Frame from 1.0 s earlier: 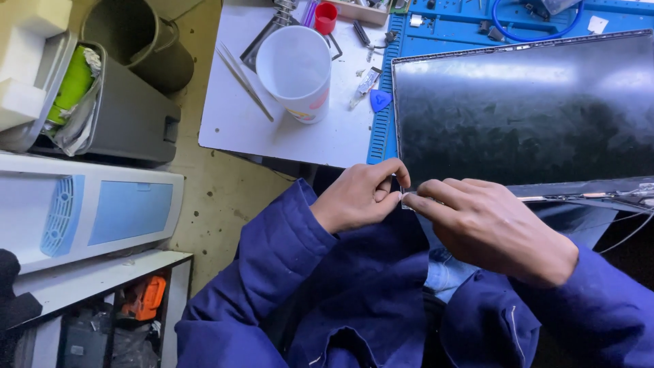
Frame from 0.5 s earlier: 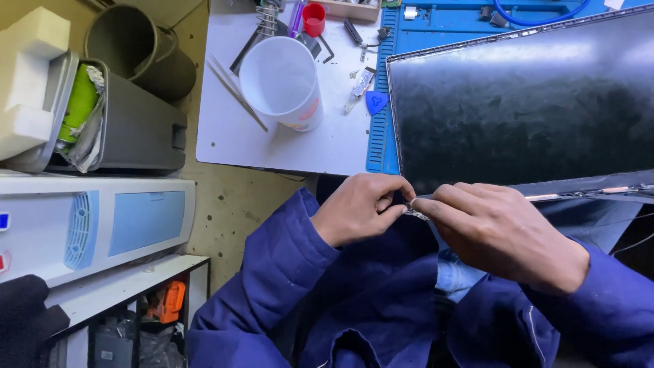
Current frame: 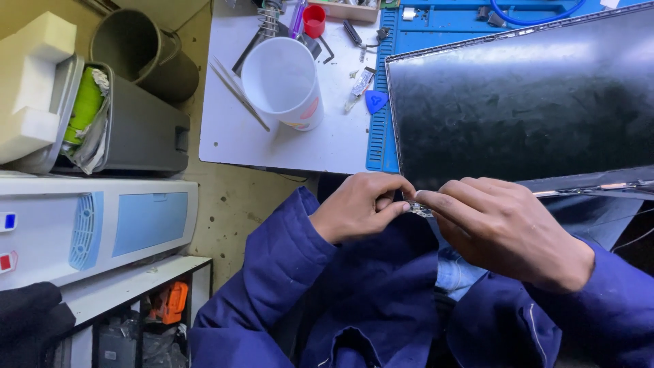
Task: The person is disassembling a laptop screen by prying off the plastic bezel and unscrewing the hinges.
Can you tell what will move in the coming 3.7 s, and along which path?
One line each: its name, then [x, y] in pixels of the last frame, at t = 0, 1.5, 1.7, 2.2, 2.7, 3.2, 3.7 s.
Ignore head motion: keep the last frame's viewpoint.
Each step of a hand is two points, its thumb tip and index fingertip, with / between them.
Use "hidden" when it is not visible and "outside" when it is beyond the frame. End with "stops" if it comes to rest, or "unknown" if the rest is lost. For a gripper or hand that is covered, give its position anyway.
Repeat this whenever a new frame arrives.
green precision screwdriver: hidden hidden hidden hidden hidden [610, 279] [586, 259]
left hand: [407, 206]/[412, 203] outside outside outside outside [484, 220]/[484, 177] [446, 209]/[442, 206]
right hand: [440, 210]/[419, 196] [509, 283]/[485, 266] [510, 281]/[488, 265] [522, 285]/[504, 269] [526, 283]/[508, 267] [595, 291]/[619, 282] [570, 262]/[567, 251]

